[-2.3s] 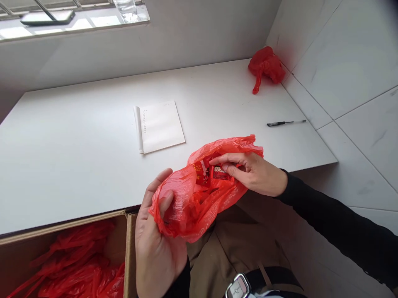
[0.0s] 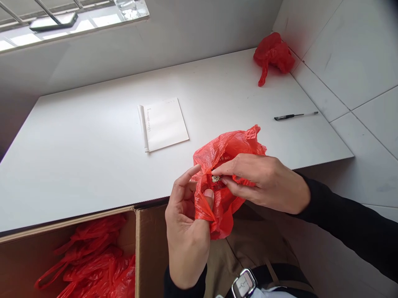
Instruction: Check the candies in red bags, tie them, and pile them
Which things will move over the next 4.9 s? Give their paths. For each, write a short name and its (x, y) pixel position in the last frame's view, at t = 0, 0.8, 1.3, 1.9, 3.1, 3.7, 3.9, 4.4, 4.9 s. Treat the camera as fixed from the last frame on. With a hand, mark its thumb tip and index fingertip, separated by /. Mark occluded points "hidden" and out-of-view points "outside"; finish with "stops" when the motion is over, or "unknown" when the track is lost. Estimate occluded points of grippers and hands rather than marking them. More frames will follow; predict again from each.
left hand: (213, 191)/(200, 170) (215, 190)/(201, 167) (215, 191)/(197, 167) (215, 191)/(197, 166) (215, 190)/(194, 166) (224, 192)/(199, 166) (221, 189)/(197, 165) (216, 190)/(206, 175) (210, 181)/(209, 183)
right hand: (228, 179)/(213, 178) (223, 188)/(214, 186) (225, 188)/(215, 189) (222, 187)/(216, 188) (224, 186)/(218, 178) (227, 183)/(226, 189) (229, 176)/(222, 177) (230, 176)/(222, 170) (224, 169)/(216, 163)

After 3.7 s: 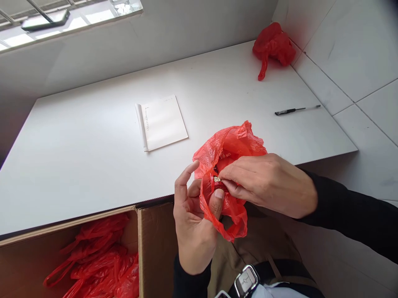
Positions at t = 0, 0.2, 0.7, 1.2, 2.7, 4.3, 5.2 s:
small red candy with cartoon face: (218, 180) (219, 180) (221, 171) (214, 173) (218, 176) (219, 176) (226, 173)
left hand: (225, 191)/(198, 164) (221, 188)/(196, 163) (217, 188)/(206, 174) (210, 179)/(209, 181) (205, 175)/(211, 180) (206, 178)/(209, 184) (205, 194)/(195, 188)
right hand: (227, 181)/(227, 187) (229, 174)/(222, 175) (230, 174)/(221, 168) (223, 167)/(215, 161) (221, 196)/(228, 199) (229, 172)/(232, 186) (237, 156)/(236, 154)

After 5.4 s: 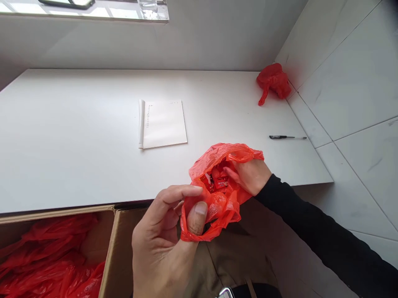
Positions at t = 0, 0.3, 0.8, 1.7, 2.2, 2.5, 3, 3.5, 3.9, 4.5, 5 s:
red plastic bag of candies: (219, 187) (218, 187) (216, 181) (221, 184) (222, 183) (223, 184) (225, 178) (226, 176) (226, 176) (225, 177) (228, 179)
dark red candy with gold character: hidden hidden (226, 170) (225, 178) (231, 180) (226, 186) (217, 175) (220, 180) (220, 180) (220, 178) (205, 172)
left hand: (210, 202)/(202, 196) (207, 203)/(202, 194) (196, 192)/(197, 187) (219, 197)/(216, 206) (216, 196)/(218, 199) (223, 194)/(220, 198) (210, 190)/(210, 199) (207, 191)/(207, 205) (208, 192)/(211, 202) (206, 190)/(212, 197) (214, 189)/(210, 175)
right hand: (226, 166)/(224, 161) (222, 169)/(225, 162) (233, 159)/(235, 160) (232, 159)/(220, 159) (233, 159)/(221, 163) (230, 165)/(216, 163) (225, 179)/(221, 184) (228, 178)/(218, 181) (228, 176)/(220, 184) (229, 173)/(220, 182) (228, 186)/(209, 172)

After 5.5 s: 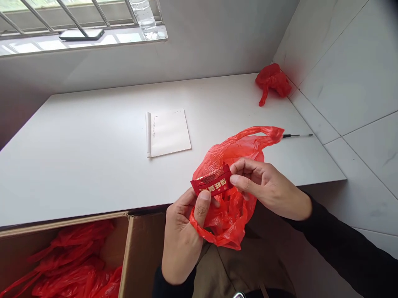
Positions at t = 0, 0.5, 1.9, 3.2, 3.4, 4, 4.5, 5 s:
dark red candy with gold character: (212, 181) (212, 183) (218, 182) (233, 184) (231, 183) (222, 174) (221, 188) (219, 188)
left hand: (212, 192)/(218, 195) (209, 193)/(215, 193) (209, 193)/(207, 202) (216, 195)/(213, 191) (216, 193)/(212, 191) (217, 193)/(199, 170) (210, 191)/(211, 177) (208, 188)/(206, 179)
right hand: (230, 177)/(232, 180) (228, 181)/(233, 183) (231, 171)/(231, 172) (249, 176)/(249, 180) (246, 177)/(243, 172) (231, 188)/(228, 172) (234, 180)/(238, 191) (234, 184)/(239, 196)

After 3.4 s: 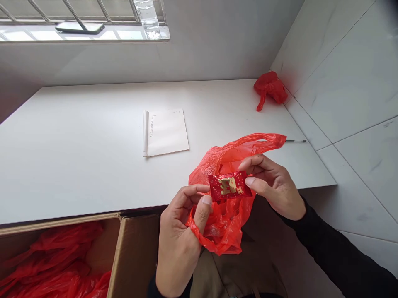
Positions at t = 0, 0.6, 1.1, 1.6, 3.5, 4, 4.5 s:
red plastic bag of candies: (224, 190) (226, 186) (223, 187) (222, 185) (214, 193) (213, 189) (213, 188)
dark red candy with gold character: (229, 185) (221, 175) (219, 189) (217, 190) (216, 175) (215, 181) (216, 184)
left hand: (215, 195)/(210, 192) (216, 194)/(198, 171) (209, 193)/(209, 179) (207, 189)/(205, 180) (174, 202)/(169, 187) (161, 216)/(156, 204) (178, 233)/(191, 237)
right hand: (245, 179)/(242, 174) (229, 190)/(227, 174) (233, 182)/(237, 193) (232, 186)/(237, 198) (253, 150)/(248, 145) (294, 170)/(329, 132) (218, 174)/(214, 175)

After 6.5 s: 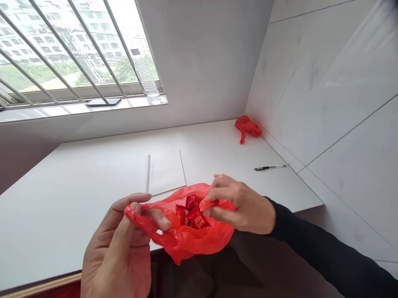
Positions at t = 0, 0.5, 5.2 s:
red plastic bag of candies: (190, 222) (193, 238) (213, 171)
dark red candy with gold character: (198, 219) (186, 249) hidden
left hand: (138, 204)/(146, 198) (168, 181)/(167, 172) unknown
right hand: (206, 216)/(204, 207) (202, 188)/(204, 182) (222, 158)/(218, 155)

